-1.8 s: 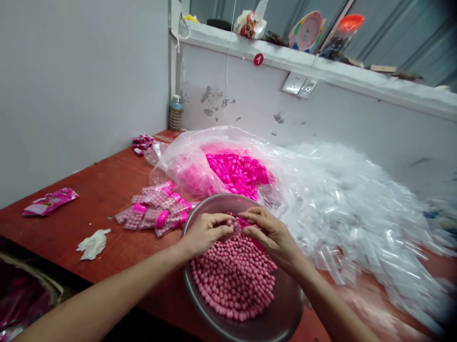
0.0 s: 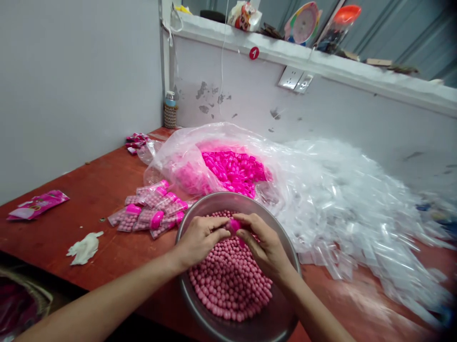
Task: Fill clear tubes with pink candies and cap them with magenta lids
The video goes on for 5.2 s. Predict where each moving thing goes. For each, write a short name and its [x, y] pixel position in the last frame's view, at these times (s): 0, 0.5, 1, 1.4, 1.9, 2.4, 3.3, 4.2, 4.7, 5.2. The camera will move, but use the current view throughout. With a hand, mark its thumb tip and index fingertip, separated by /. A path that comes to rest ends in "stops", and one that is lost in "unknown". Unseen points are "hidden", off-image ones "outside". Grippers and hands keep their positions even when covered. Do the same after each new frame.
bunch of clear plastic tubes: hidden hidden hidden hidden hidden [309, 267] [328, 299] [323, 286] [340, 316] [319, 291]
right hand: [240, 230]/[233, 217] [244, 235]/[236, 217] [250, 223]/[239, 219] [234, 227]/[228, 221] [313, 238]/[302, 232] [301, 269]/[306, 260] [368, 303]/[352, 287] [345, 303]/[342, 288] [366, 324]/[350, 313] [351, 285]/[345, 276]

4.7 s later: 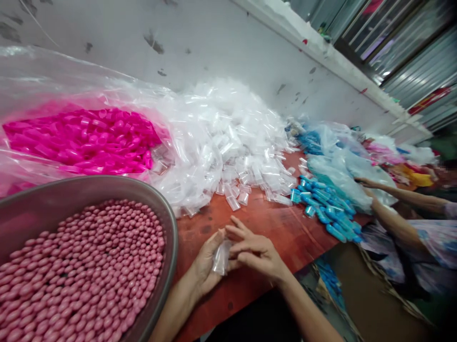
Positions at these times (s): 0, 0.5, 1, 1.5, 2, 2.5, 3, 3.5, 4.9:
bunch of clear plastic tubes: [222, 257] [213, 240] [220, 243] [216, 236] [226, 244] [247, 289] [234, 256] [233, 260] [230, 249]
left hand: [224, 229]/[234, 229] [222, 231]/[216, 218] [226, 232]/[215, 217] [227, 236]/[212, 212] [240, 251]/[225, 217] [262, 316]/[259, 251] [231, 259]/[230, 237] [239, 270]/[232, 252] [225, 247]/[228, 237]
right hand: [238, 252]/[229, 249] [242, 213]/[239, 207] [234, 240]/[227, 227] [233, 206]/[233, 197] [241, 250]/[234, 247] [255, 340]/[232, 262] [232, 269]/[230, 249] [231, 271]/[228, 256] [232, 257]/[231, 245]

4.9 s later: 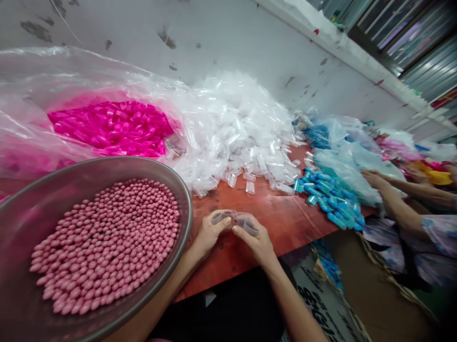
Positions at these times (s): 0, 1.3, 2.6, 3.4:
bunch of clear plastic tubes: [235, 222] [237, 226] [224, 218] [229, 224]
left hand: [231, 220]/[233, 213] [238, 226]/[240, 234] [234, 224]/[224, 206] [234, 228]/[232, 208]
right hand: [236, 228]/[236, 220] [236, 232]/[237, 216] [258, 213]/[244, 209] [236, 233]/[231, 217]

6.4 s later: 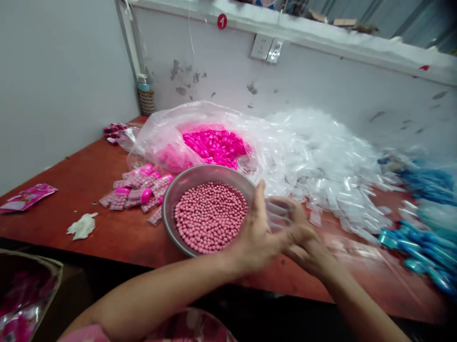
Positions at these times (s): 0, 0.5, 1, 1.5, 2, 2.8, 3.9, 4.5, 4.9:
bunch of clear plastic tubes: [277, 215] [215, 197] [217, 194] [212, 194] [208, 194] [215, 192] hidden hidden hidden
left hand: [314, 236]/[265, 183] [219, 172]/[218, 170] unknown
right hand: [261, 231]/[262, 196] [202, 214]/[208, 182] [215, 204]/[213, 184] [227, 215]/[225, 216] [201, 202]/[198, 188] [223, 204]/[221, 184] [222, 194]/[223, 194] [220, 193]/[218, 192] [225, 189]/[229, 190]

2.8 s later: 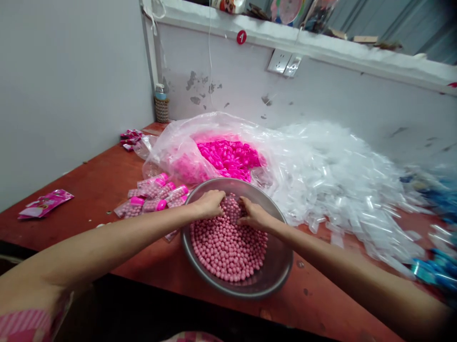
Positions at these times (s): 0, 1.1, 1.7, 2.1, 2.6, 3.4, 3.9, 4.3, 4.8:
clear tube of pink candies: hidden [237, 208] [235, 203] [235, 202] [229, 189] [232, 199] stops
magenta lid: hidden hidden hidden hidden hidden [251, 198] [239, 192] [234, 195] [241, 192]
left hand: [223, 212]/[226, 203] [240, 210]/[239, 210] [235, 205]/[240, 207] [235, 202]/[241, 203] [231, 188]/[233, 185] [232, 194]/[238, 193] [234, 197]/[240, 198] [232, 197]/[238, 198] [234, 193]/[241, 188]
right hand: [239, 221]/[237, 198] [245, 213]/[244, 213] [242, 212]/[240, 211] [247, 208]/[251, 209] [241, 171]/[240, 171] [250, 202]/[241, 189] [238, 198]/[235, 188] [236, 199]/[228, 190] [252, 187]/[247, 186]

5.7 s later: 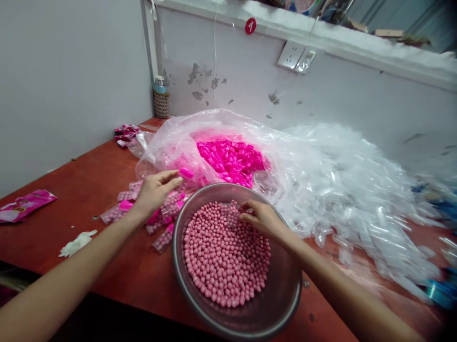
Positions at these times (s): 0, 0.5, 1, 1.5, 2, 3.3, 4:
clear tube of pink candies: [234, 215] [233, 213] [242, 225] [237, 214] [232, 206] [227, 208] [232, 218]
magenta lid: hidden hidden hidden hidden hidden [235, 198] [241, 215]
left hand: [184, 180]/[183, 172] [226, 209]/[229, 197] [244, 230]/[245, 231] [240, 217]/[241, 218] [237, 205]/[239, 208] [234, 208]/[241, 200] [238, 218]/[243, 219]
right hand: [240, 214]/[240, 210] [239, 212]/[242, 206] [248, 233]/[245, 224] [259, 214]/[256, 214] [246, 179]/[250, 180] [241, 206]/[233, 197] [245, 220]/[232, 194]

